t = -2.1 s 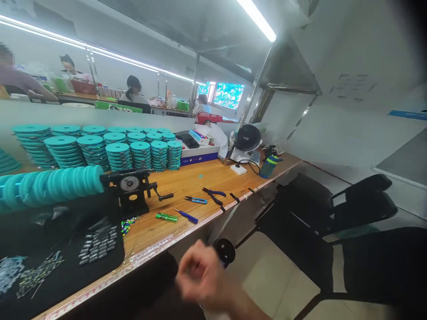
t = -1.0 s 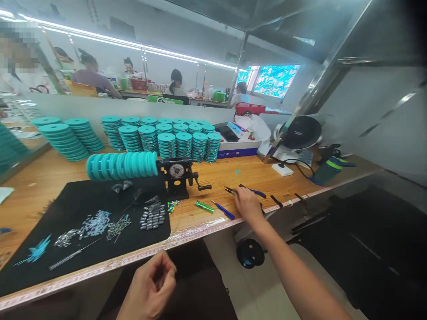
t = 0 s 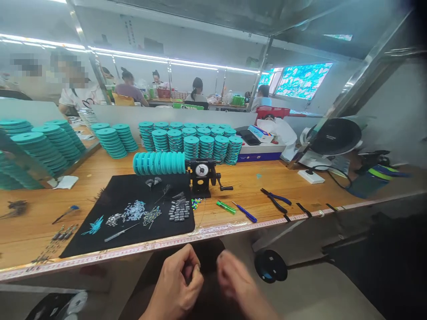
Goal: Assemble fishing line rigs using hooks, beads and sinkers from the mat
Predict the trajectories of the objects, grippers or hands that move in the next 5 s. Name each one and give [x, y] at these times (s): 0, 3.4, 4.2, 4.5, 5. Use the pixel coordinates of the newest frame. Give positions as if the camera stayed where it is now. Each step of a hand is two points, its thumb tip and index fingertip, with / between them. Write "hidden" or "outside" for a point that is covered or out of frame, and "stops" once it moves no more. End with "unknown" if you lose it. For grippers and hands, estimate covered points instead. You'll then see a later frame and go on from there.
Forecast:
small teal rig tube: hidden hidden [188, 289] [197, 287] [184, 279]
left hand: [196, 270]/[195, 275] [141, 192]/[135, 196] [193, 297]/[190, 292] [195, 293]/[188, 288] [186, 275]/[183, 277]

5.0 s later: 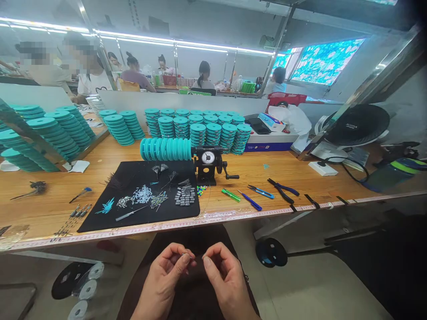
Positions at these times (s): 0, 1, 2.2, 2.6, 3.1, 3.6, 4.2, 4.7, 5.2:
small teal rig tube: [189, 258] [195, 262] [197, 263] [197, 264] [196, 262] stops
left hand: [191, 254]/[188, 256] [195, 260]/[191, 252] [197, 261]/[193, 254] stops
right hand: [205, 257]/[204, 266] [204, 269]/[202, 278] [206, 273]/[205, 282] [206, 273]/[205, 282] [207, 273]/[205, 282] [209, 273]/[206, 282] [208, 273]/[207, 283] [205, 272]/[205, 279] [202, 270]/[204, 278]

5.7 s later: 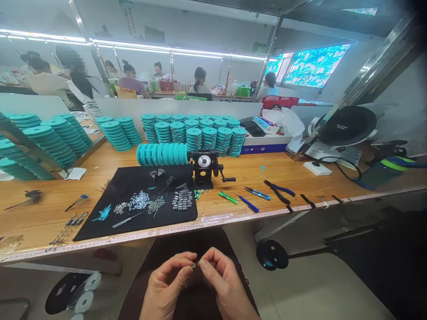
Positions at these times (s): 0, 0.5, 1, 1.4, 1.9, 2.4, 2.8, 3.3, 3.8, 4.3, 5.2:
small teal rig tube: [194, 266] [184, 261] [173, 260] [160, 258] [160, 257] [158, 255] [163, 258] [174, 266] [176, 261] stops
thin metal pin: hidden hidden hidden hidden [169, 215] [170, 231] [171, 252] [176, 266] [181, 263] stops
left hand: [194, 265]/[193, 269] [185, 262]/[184, 265] [173, 259]/[174, 259] [160, 257]/[163, 256] [160, 256]/[164, 254] [157, 254]/[161, 250] [162, 257]/[164, 258] [175, 260]/[174, 263] [178, 261]/[174, 253] [179, 261]/[175, 254] [182, 262]/[177, 258]
right hand: [202, 259]/[204, 272] [206, 220]/[203, 225] [156, 216]/[156, 217] [156, 213]/[159, 212] [168, 208]/[171, 208] [167, 221]/[170, 220] [174, 244]/[177, 249] [189, 266]/[180, 270] [192, 265]/[185, 272] [192, 266]/[185, 273] [194, 266]/[184, 269]

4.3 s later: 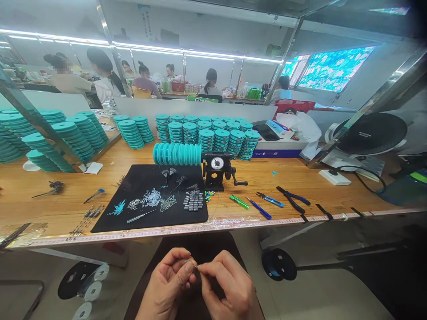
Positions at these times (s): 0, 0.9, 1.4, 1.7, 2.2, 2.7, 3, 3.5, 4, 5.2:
small teal rig tube: [189, 263] [190, 262] [191, 263] [192, 264] [191, 264] [188, 262] [180, 257] [182, 255] [184, 255] [192, 261]
thin metal pin: [197, 267] [198, 266] [199, 266] [200, 267] [199, 266] [198, 264] [188, 239] [178, 211] stops
left hand: [195, 264]/[189, 256] [197, 265]/[191, 260] [198, 265]/[192, 259] [199, 268]/[193, 262] [197, 268]/[192, 261] [193, 264]/[187, 259] [187, 258]/[181, 252] [187, 257]/[183, 253] [193, 256]/[189, 251] [197, 262]/[193, 256]
right hand: [207, 270]/[199, 277] [209, 270]/[199, 272] [211, 270]/[201, 274] [211, 270]/[202, 277] [212, 270]/[201, 274] [209, 263]/[202, 272] [188, 221]/[184, 225] [188, 251]/[182, 256] [206, 264]/[207, 274] [210, 267]/[208, 279]

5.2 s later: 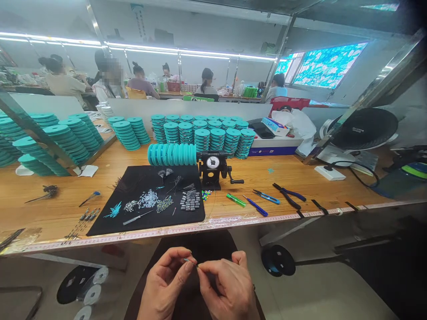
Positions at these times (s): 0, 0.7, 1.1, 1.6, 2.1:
small teal rig tube: [187, 260] [194, 262] [195, 259] [198, 254] [201, 250]
left hand: [193, 261]/[189, 255] [191, 259]/[190, 264] [192, 256]/[192, 263] [190, 253]/[194, 254] [193, 251]/[195, 243]
right hand: [205, 266]/[203, 277] [204, 265]/[202, 271] [203, 258]/[204, 267] [201, 254]/[206, 265] [206, 248]/[208, 261]

